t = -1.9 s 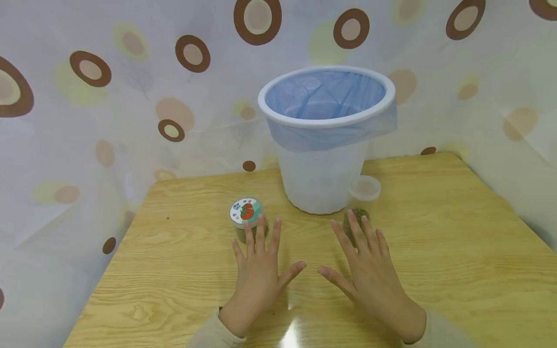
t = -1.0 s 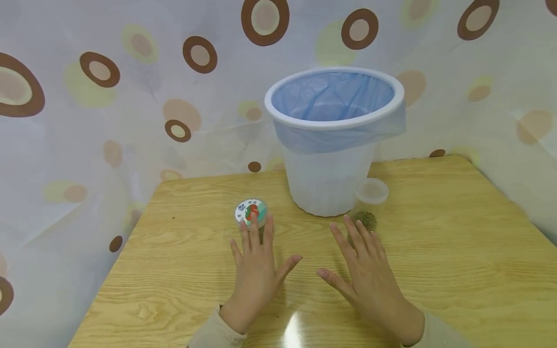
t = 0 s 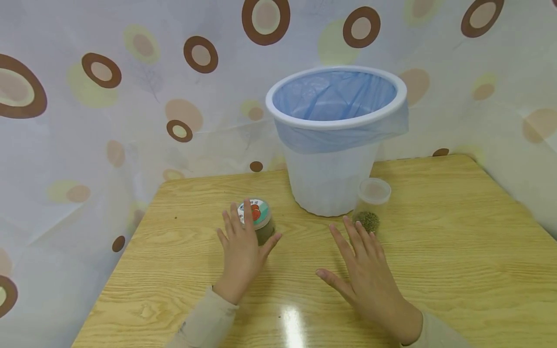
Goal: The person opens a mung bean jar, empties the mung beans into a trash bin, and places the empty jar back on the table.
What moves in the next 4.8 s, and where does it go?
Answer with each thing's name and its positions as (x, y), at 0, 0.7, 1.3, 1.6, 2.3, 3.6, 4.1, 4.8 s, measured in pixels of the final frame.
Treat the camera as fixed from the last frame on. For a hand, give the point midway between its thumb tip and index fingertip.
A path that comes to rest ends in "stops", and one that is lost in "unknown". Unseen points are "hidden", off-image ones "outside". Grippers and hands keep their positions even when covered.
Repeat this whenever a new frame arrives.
wide clear plastic mung bean jar: (263, 230) (263, 230) (259, 230) (259, 230) (260, 231) (269, 231) (281, 237) (288, 244)
round jar lid with persimmon sticker: (254, 213) (254, 213) (254, 212) (254, 213) (255, 213) (270, 210) (282, 214) (297, 220)
left hand: (271, 215) (263, 211) (263, 209) (263, 209) (264, 216) (276, 211) (285, 215) (303, 223)
right hand: (330, 246) (327, 247) (326, 248) (326, 249) (325, 248) (323, 237) (323, 224) (310, 214)

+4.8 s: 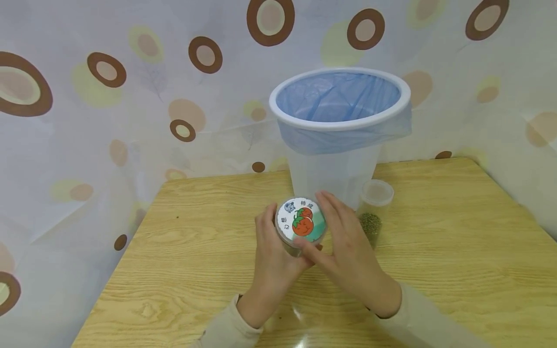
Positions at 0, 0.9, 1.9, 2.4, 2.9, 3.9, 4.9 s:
wide clear plastic mung bean jar: (294, 244) (296, 244) (300, 243) (301, 242) (302, 243) (305, 246) (307, 255)
round jar lid with persimmon sticker: (300, 220) (305, 222) (308, 221) (309, 220) (311, 220) (314, 222) (317, 230)
left hand: (305, 223) (311, 228) (315, 229) (316, 228) (317, 228) (321, 230) (321, 241)
right hand: (313, 215) (309, 220) (311, 218) (311, 218) (312, 220) (317, 220) (317, 228)

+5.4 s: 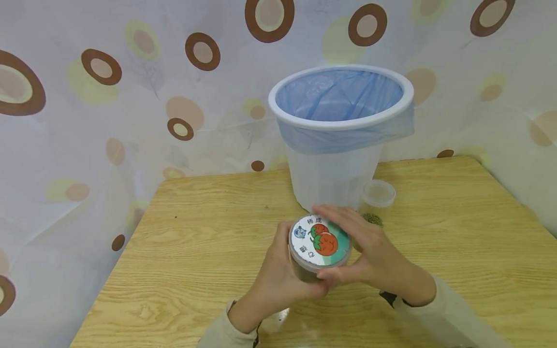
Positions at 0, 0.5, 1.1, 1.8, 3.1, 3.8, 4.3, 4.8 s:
wide clear plastic mung bean jar: (312, 269) (317, 279) (311, 256) (300, 237) (306, 237) (308, 243) (312, 249) (313, 257)
round jar lid with persimmon sticker: (319, 241) (323, 249) (317, 225) (317, 214) (321, 217) (324, 222) (328, 227) (327, 233)
left hand: (326, 252) (330, 258) (325, 237) (321, 224) (323, 226) (326, 231) (328, 240) (329, 244)
right hand: (321, 239) (328, 245) (327, 219) (320, 211) (325, 211) (325, 214) (327, 220) (326, 230)

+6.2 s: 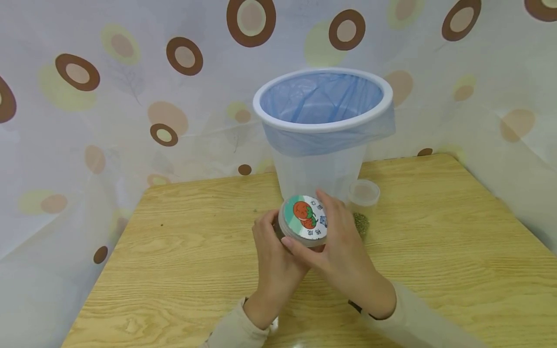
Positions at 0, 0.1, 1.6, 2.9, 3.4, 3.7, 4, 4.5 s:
wide clear plastic mung bean jar: (290, 235) (290, 235) (306, 271) (285, 234) (292, 238) (294, 239) (294, 235) (276, 225)
round jar lid with persimmon sticker: (305, 217) (306, 217) (315, 241) (303, 213) (310, 220) (318, 220) (324, 219) (325, 219)
left hand: (307, 225) (308, 225) (319, 250) (303, 221) (306, 227) (308, 230) (307, 230) (285, 224)
right hand: (306, 213) (306, 214) (315, 238) (307, 212) (307, 217) (313, 219) (317, 216) (322, 214)

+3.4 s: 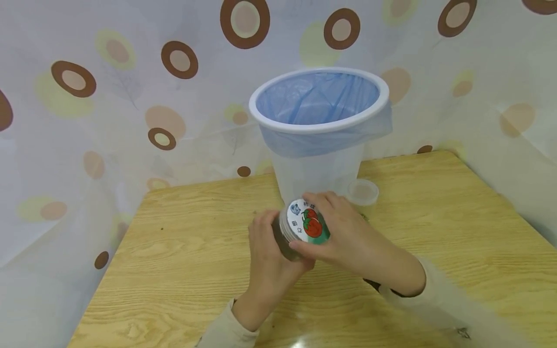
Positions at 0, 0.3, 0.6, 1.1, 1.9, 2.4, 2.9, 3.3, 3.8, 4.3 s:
wide clear plastic mung bean jar: (290, 240) (292, 241) (292, 237) (274, 227) (253, 220) (253, 220) (252, 220) stops
round jar lid with persimmon sticker: (308, 221) (315, 220) (321, 219) (322, 220) (299, 240) (294, 243) (292, 248) (289, 253) (287, 258) (284, 259)
left hand: (304, 229) (306, 231) (305, 232) (283, 226) (263, 218) (262, 218) (261, 219) stops
right hand: (305, 218) (310, 220) (314, 217) (320, 215) (300, 236) (297, 240) (297, 241) (296, 249) (294, 256) (293, 259)

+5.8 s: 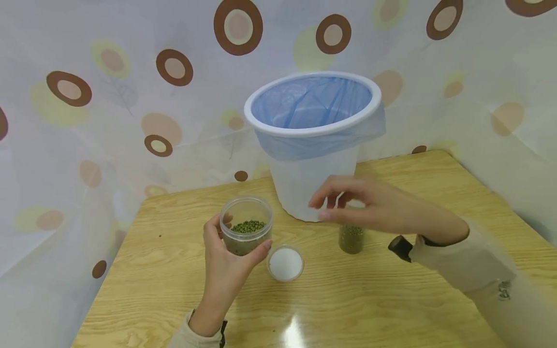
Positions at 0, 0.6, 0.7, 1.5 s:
right hand: (323, 209) (374, 85) (373, 85) (363, 96)

